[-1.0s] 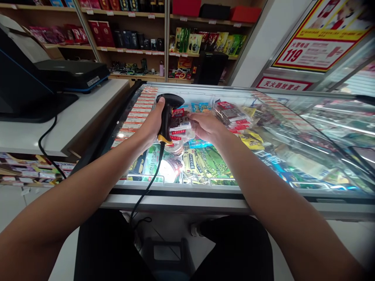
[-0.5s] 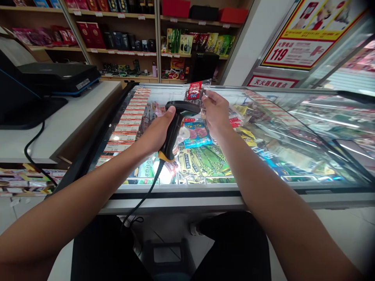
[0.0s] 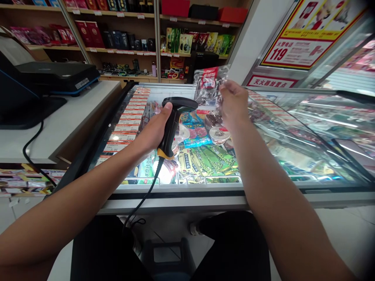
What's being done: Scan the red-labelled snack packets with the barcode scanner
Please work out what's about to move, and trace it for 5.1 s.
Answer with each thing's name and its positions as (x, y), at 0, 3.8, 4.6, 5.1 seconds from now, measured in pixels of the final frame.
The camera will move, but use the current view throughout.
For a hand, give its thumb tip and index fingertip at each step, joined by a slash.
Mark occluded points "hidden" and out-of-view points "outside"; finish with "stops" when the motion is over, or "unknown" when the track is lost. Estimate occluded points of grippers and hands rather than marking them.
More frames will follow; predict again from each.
black and yellow barcode scanner: (172, 123) (160, 119) (174, 127) (168, 121)
red-labelled snack packet: hidden (173, 125) (196, 99) (228, 94)
left hand: (167, 101)/(180, 118) (157, 95)/(169, 109) (174, 100)/(184, 126) (164, 92)/(181, 114)

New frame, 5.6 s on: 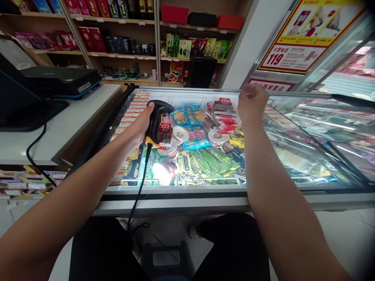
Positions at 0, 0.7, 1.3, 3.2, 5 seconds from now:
black and yellow barcode scanner: (155, 121) (160, 123) (171, 128) (169, 127) (246, 107)
red-labelled snack packet: (165, 133) (175, 132) (197, 104) (222, 108) hidden
left hand: (153, 99)/(163, 109) (157, 100)/(169, 115) (169, 105)/(179, 122) (177, 118)/(173, 130) unknown
right hand: (238, 94)/(237, 88) (178, 123)/(181, 122) (202, 99)/(201, 99) (236, 100)/(235, 96) (241, 101)/(241, 105)

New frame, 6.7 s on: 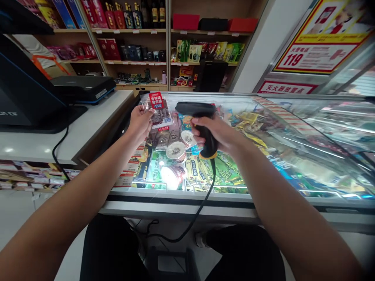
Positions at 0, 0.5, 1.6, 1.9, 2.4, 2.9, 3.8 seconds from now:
black and yellow barcode scanner: (203, 125) (187, 138) (225, 116) (214, 119) (200, 129) (197, 135) (205, 125)
red-labelled snack packet: (218, 114) (218, 114) (218, 114) (189, 122) (161, 113) (160, 112) (156, 136)
red-labelled snack packet: (158, 109) (153, 114) (132, 131) stops
left hand: (155, 110)/(150, 108) (153, 116)/(149, 112) (180, 132)/(179, 128) (181, 122)/(182, 125) (163, 125)/(161, 116) (160, 124)/(159, 115) (171, 157)/(169, 143)
right hand: (190, 123)/(194, 126) (175, 136)/(181, 140) (217, 108)/(218, 115) (204, 113)/(209, 119) (187, 123)/(192, 127) (184, 128)/(189, 138) (194, 119)/(194, 123)

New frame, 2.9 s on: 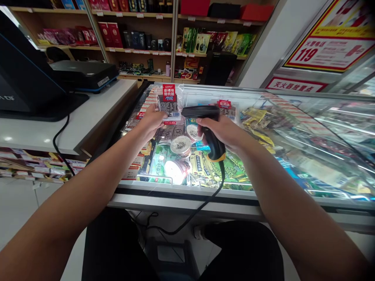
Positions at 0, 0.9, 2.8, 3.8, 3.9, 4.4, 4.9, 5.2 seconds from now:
black and yellow barcode scanner: (209, 129) (218, 118) hidden (220, 122) (227, 117) (235, 112) (238, 116) (234, 117)
red-labelled snack packet: (169, 102) (165, 128) (161, 125) stops
red-labelled snack packet: (225, 109) hidden (198, 114) (169, 97) (155, 98) (136, 119) (140, 122) (134, 122)
left hand: (167, 116)/(166, 107) (178, 151)/(175, 136) (190, 124)/(187, 109) (161, 100)/(163, 94) (147, 94)/(150, 94) (135, 118)/(129, 118) (144, 118)/(139, 116) (195, 124)/(195, 118)
right hand: (195, 120)/(199, 132) (206, 111)/(205, 115) unknown

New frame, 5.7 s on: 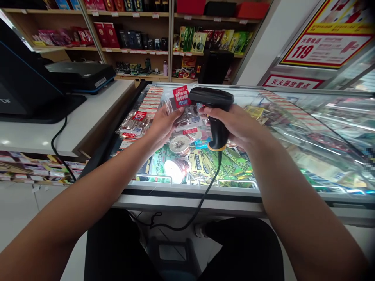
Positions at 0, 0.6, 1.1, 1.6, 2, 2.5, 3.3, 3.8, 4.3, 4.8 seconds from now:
black and yellow barcode scanner: (216, 115) (209, 128) (211, 128) (234, 111) (233, 117) (221, 119) (216, 124) (220, 119) (240, 114) (235, 116)
red-labelled snack packet: (185, 109) (164, 98) (164, 97) (160, 111) (156, 121) (156, 123) hidden hidden hidden hidden
red-labelled snack packet: hidden hidden hidden (212, 114) (212, 114) (203, 121) (165, 98) (158, 102) (157, 119) (156, 120)
left hand: (184, 108)/(182, 104) (165, 99)/(164, 92) (164, 100)/(163, 93) unknown
right hand: (202, 110)/(202, 111) (192, 117)/(200, 127) (193, 118)/(203, 129) (224, 99)/(224, 109) (221, 108)/(228, 116) (206, 113)/(212, 116) (200, 118)/(205, 121) (205, 112)/(208, 117) (227, 107)/(233, 115) (223, 112)/(229, 111)

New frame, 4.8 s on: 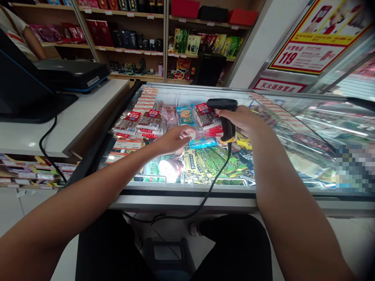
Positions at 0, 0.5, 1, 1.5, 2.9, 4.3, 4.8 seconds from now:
black and yellow barcode scanner: (226, 117) (216, 112) (203, 123) (198, 126) (224, 118) (205, 126) (225, 120)
red-labelled snack packet: (206, 116) (187, 115) (156, 99) (157, 99) (150, 123) hidden hidden
red-labelled snack packet: hidden hidden hidden hidden (205, 117) (160, 100) (150, 118)
left hand: (192, 137)/(198, 133) (187, 121)/(184, 119) (158, 104)/(157, 97) (158, 106)/(160, 98) (168, 125)/(166, 114) (160, 110)/(159, 101) (151, 122)/(144, 120)
right hand: (215, 113)/(220, 112) (205, 112)/(203, 108) (191, 128)/(198, 125) (183, 128)/(187, 127) (211, 111)/(219, 116) (191, 122)/(197, 129) (213, 114)/(220, 119)

